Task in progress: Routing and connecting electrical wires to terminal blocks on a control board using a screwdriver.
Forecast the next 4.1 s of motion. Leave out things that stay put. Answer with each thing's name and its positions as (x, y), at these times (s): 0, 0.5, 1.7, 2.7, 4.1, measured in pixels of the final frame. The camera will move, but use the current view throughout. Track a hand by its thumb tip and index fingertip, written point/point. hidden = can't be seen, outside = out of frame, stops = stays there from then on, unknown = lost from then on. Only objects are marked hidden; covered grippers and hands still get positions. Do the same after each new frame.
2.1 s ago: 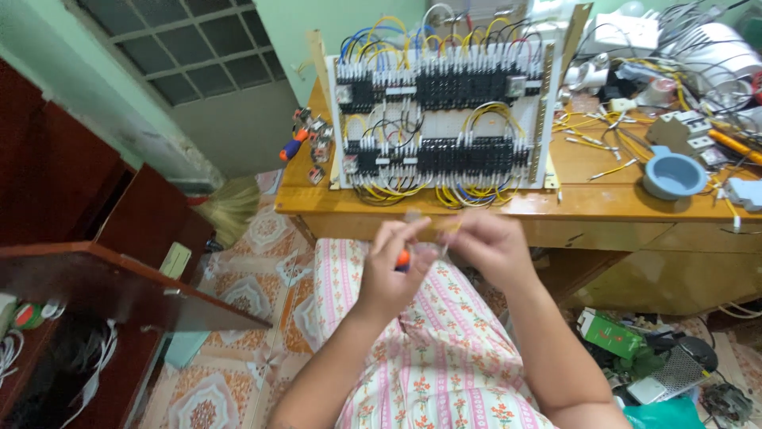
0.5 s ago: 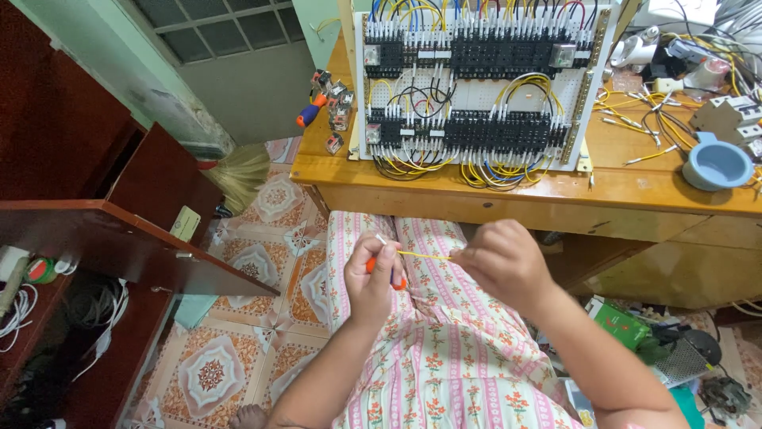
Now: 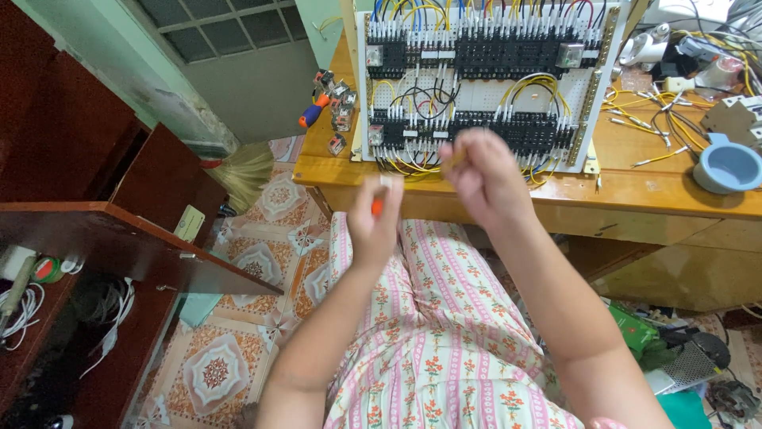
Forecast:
orange and blue screwdriver: (377, 206) (401, 46) hidden hidden (456, 54)
short yellow wire with white ends: (425, 172) (430, 123) hidden hidden hidden
left hand: (399, 185)/(399, 189) (408, 45)/(408, 15) (454, 71)/(472, 55) (478, 59)/outside (466, 51)/(465, 4)
right hand: (466, 139)/(460, 149) (446, 85)/(440, 81) (444, 76)/(452, 90) (455, 75)/(455, 80) (445, 87)/(443, 101)

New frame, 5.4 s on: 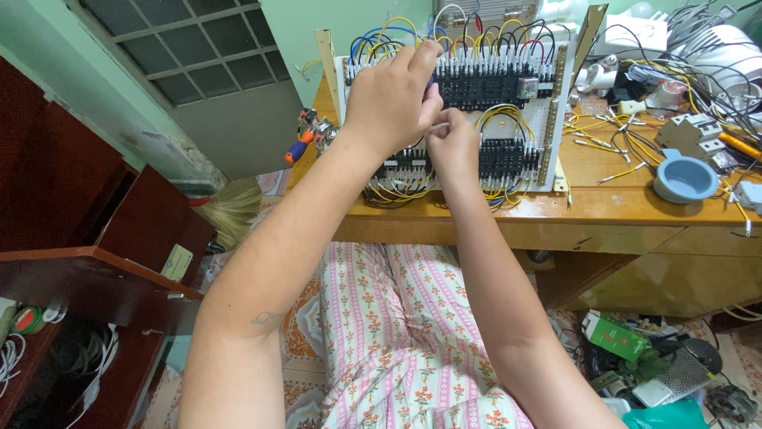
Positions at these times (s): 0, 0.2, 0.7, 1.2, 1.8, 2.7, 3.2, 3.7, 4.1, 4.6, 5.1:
orange and blue screwdriver: (430, 86) (425, 84) (425, 86) (424, 85) (425, 90) (420, 82) (417, 83) (412, 83) stops
left hand: (431, 90)/(434, 52) (428, 85)/(430, 54) (429, 88)/(431, 56) (424, 92)/(427, 63) (429, 94)/(431, 62) (429, 83)/(415, 67) (426, 82)/(412, 70) stops
right hand: (435, 134)/(431, 130) (431, 140)/(435, 123) (420, 126)/(442, 128) (425, 119)/(444, 123) (423, 116)/(437, 118) (424, 115)/(439, 119) (417, 117)/(433, 124) (419, 121)/(426, 122) (413, 109)/(423, 109) (419, 117)/(426, 125) (415, 109)/(426, 110)

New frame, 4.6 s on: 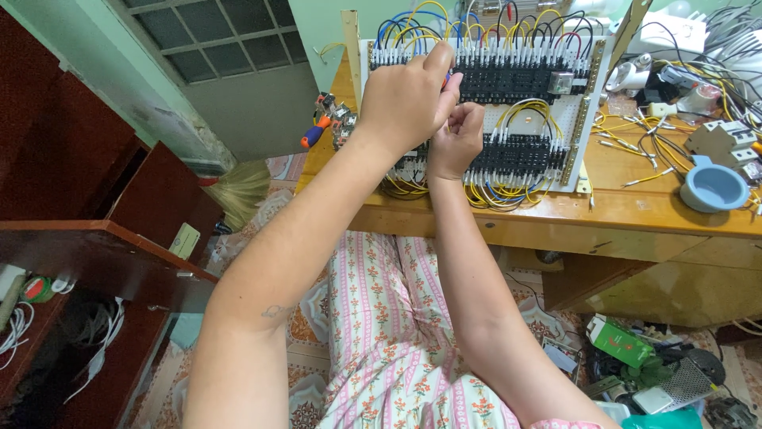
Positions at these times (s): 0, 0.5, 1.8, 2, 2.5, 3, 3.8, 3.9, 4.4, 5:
left hand: (458, 78)/(442, 63) (458, 78)/(443, 61) (466, 87)/(491, 37) (460, 75)/(487, 37) (459, 83)/(497, 39) (468, 77)/(496, 32) (448, 83)/(505, 44) (446, 85)/(500, 50) (448, 87)/(513, 67) (430, 73)/(453, 42)
right hand: (447, 109)/(454, 119) (444, 101)/(455, 103) (461, 98)/(461, 85) (455, 96)/(467, 86) (456, 99)/(469, 86) (452, 96)/(468, 84) (444, 145)/(444, 130) (439, 152)/(441, 131) (425, 156)/(427, 139) (404, 143)/(408, 140)

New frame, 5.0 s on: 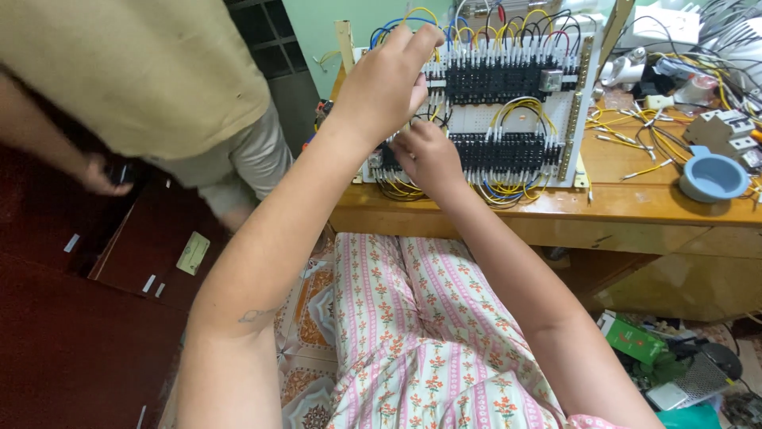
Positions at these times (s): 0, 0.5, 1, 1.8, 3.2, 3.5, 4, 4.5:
left hand: (414, 75)/(434, 45) (410, 86)/(431, 51) (429, 69)/(421, 42) (441, 68)/(423, 33) (403, 84)/(447, 39) (407, 76)/(447, 34) (420, 80)/(453, 38) (415, 73)/(433, 42)
right hand: (396, 145)/(399, 141) (417, 103)/(418, 128) (418, 107)/(414, 121) (415, 108)/(416, 122) (414, 104)/(414, 111) (413, 100)/(418, 88) (416, 102)/(430, 84) (415, 108)/(415, 118)

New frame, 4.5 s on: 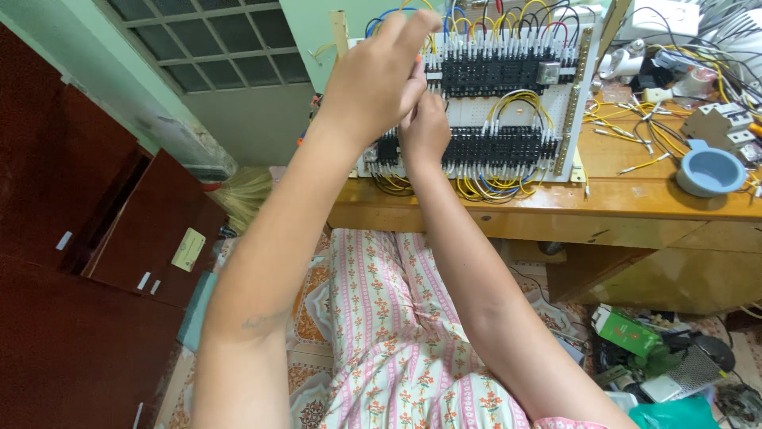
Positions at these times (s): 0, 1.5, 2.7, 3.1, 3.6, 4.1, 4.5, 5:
orange and blue screwdriver: (418, 62) (425, 323) (412, 305) (399, 301) (396, 290) stops
short yellow wire with white ends: hidden hidden (649, 123) (488, 234) (423, 282) (416, 287) (416, 288) (413, 294)
left hand: (412, 63)/(430, 30) (426, 333)/(438, 319) (421, 314)/(426, 303) (412, 296)/(420, 287) (408, 285)/(410, 279) (403, 284)/(395, 264) (402, 282)/(398, 276) (403, 283)/(403, 276)
right hand: (412, 100)/(412, 110) (612, 178)/(603, 173) (642, 103)/(637, 106) (507, 231)/(507, 230) (427, 276)/(428, 270) (426, 280)/(427, 274) (424, 284)/(423, 276) (421, 287)/(418, 280)

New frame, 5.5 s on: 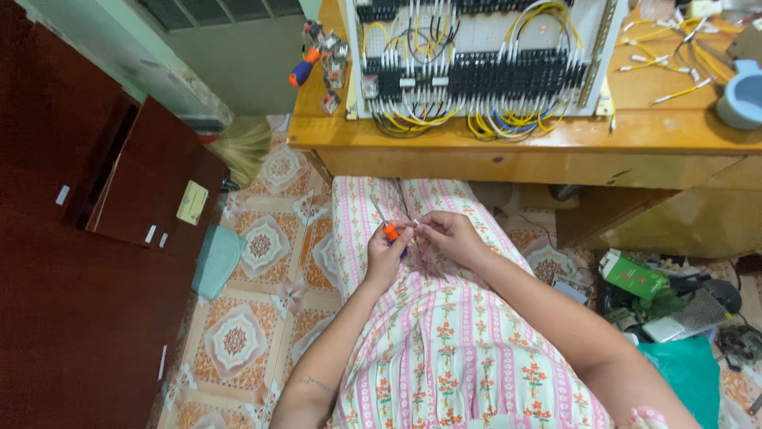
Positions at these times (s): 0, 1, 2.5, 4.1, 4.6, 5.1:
orange and blue screwdriver: (393, 235) (404, 5) hidden hidden hidden hidden
short yellow wire with white ends: (414, 229) (420, 50) (422, 56) hidden hidden hidden
left hand: (410, 230)/(405, 221) (399, 11)/(389, 16) outside outside unknown
right hand: (419, 228)/(414, 227) (426, 13)/(419, 20) (445, 55)/(439, 56) (424, 18)/(427, 39) (427, 21)/(432, 40) (422, 10)/outside

